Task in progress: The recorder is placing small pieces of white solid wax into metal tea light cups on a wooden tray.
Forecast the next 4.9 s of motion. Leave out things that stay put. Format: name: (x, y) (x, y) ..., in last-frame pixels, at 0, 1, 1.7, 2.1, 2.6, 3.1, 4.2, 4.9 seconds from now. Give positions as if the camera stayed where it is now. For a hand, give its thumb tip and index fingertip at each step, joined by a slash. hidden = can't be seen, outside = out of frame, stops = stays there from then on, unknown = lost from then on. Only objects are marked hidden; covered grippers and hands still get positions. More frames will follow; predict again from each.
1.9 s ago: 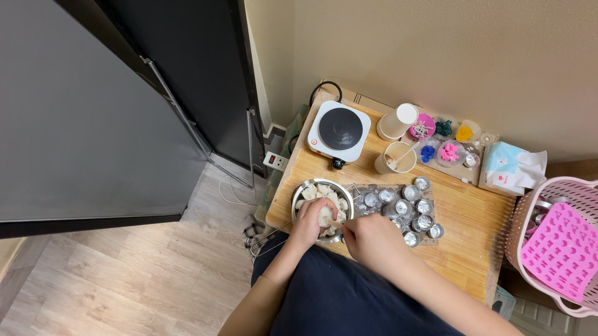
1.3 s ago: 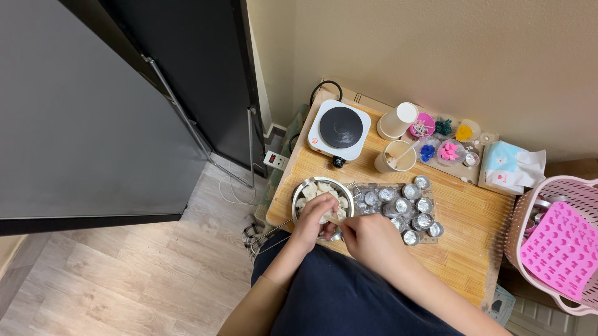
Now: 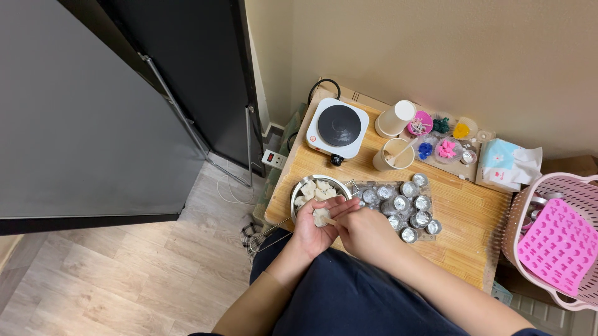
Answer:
flat wooden stick: (330, 221) (327, 221) (328, 214) (332, 212) (337, 206) (333, 221) (330, 225) (323, 230)
left hand: (323, 204)/(341, 199) (316, 195)/(327, 207) (323, 218)/(323, 203) (317, 222)/(318, 203) (316, 207)/(322, 189) (330, 226)/(328, 205) (325, 226)/(322, 208) (315, 222)/(320, 212)
right hand: (342, 230)/(347, 234) (335, 224)/(335, 225) (336, 218)/(334, 227) (342, 217)/(337, 222) (347, 214)/(345, 214) (339, 228)/(339, 222) (337, 230)/(340, 232) (329, 237)/(332, 243)

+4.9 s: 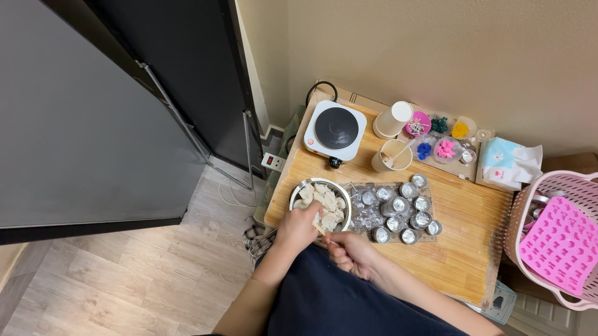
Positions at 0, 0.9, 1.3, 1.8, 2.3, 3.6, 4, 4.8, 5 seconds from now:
metal tea light cup: (316, 218) (314, 217) (318, 217) (316, 214) (320, 211) (315, 214) (316, 213) (315, 205) (309, 206)
flat wooden stick: (321, 231) (318, 226) (325, 225) (322, 224) (328, 218) (324, 213) (327, 210) (334, 214) (337, 210)
left hand: (313, 222)/(318, 212) (323, 225)/(316, 211) (318, 223)/(323, 209) (320, 222)/(316, 208) (319, 209)/(326, 207) (315, 199)/(324, 209) (319, 199)/(325, 208) (324, 208)/(319, 205) (307, 192)/(317, 207)
right hand: (328, 237)/(331, 243) (324, 233)/(322, 242) (334, 230)/(336, 236) (330, 228)/(326, 237) (334, 222)/(331, 234) (331, 218)/(329, 222) (334, 215)/(332, 214) (346, 218)/(347, 216) (350, 216)/(348, 213)

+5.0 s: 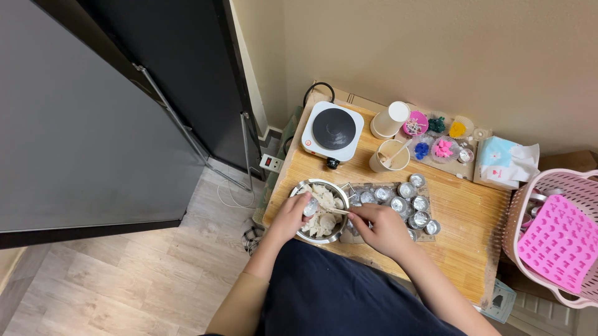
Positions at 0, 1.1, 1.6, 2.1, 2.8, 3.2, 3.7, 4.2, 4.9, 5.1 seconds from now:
metal tea light cup: (310, 207) (319, 209) (318, 209) (317, 210) (319, 206) (318, 204) (297, 202) (302, 204) (320, 211) (322, 213)
flat wooden stick: (337, 211) (324, 215) (327, 215) (330, 212) (325, 218) (322, 216) (344, 209) (345, 212) (332, 207) (331, 210)
left hand: (308, 193)/(317, 208) (306, 193)/(325, 205) (306, 193)/(325, 203) (306, 193)/(325, 204) (307, 195)/(324, 199) (304, 195)/(322, 196) (275, 187)/(305, 195) (286, 187)/(312, 200) (308, 192)/(328, 203) (312, 195)/(332, 204)
right hand: (351, 217)/(349, 213) (335, 222)/(333, 221) (336, 225)/(334, 218) (341, 220)/(338, 214) (334, 226)/(333, 221) (333, 222)/(324, 227) (350, 215)/(344, 213) (339, 220)/(342, 214) (330, 216)/(332, 208) (329, 218)/(330, 210)

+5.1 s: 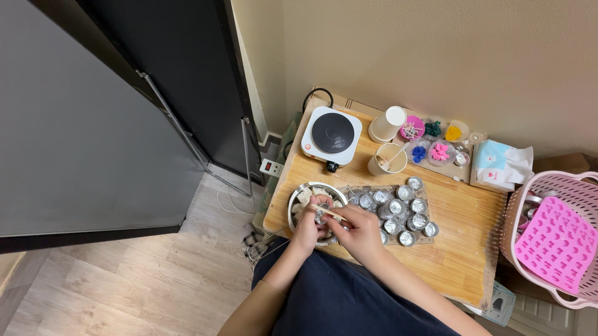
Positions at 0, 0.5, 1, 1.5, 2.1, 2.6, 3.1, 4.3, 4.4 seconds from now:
metal tea light cup: (320, 216) (317, 211) (323, 222) (339, 221) (304, 210) (308, 221) (307, 223) (315, 229) (315, 229)
flat wooden stick: (329, 212) (364, 199) (394, 215) (394, 219) (408, 220) (403, 226) (377, 237) (354, 234) (352, 232)
left hand: (310, 198)/(330, 207) (310, 199)/(327, 207) (324, 211)/(335, 219) (331, 214)/(347, 208) (305, 218)/(303, 196) (312, 230)/(303, 214) (316, 232)/(309, 211) (320, 242)/(314, 219) (321, 242)/(314, 218)
right hand: (327, 220)/(328, 212) (357, 209)/(353, 206) (396, 228)/(381, 229) (400, 229)/(389, 236) (416, 233)/(405, 240) (411, 236)/(399, 243) (388, 243)/(380, 240) (355, 235)/(357, 230) (355, 234)/(356, 230)

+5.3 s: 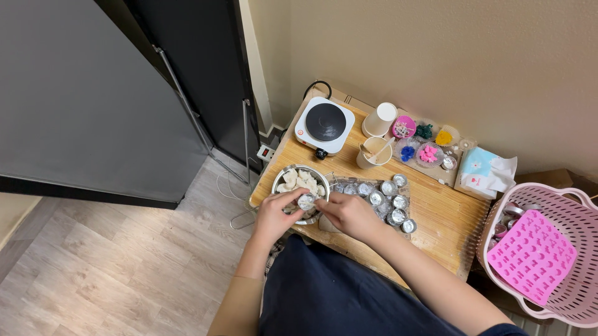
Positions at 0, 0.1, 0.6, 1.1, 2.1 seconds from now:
metal tea light cup: (306, 201) (305, 202) (307, 204) (308, 200) (281, 198)
left hand: (303, 209)/(307, 189) (302, 211)/(305, 190) (302, 211)/(308, 192) (303, 208)/(307, 191) (286, 208)/(277, 190)

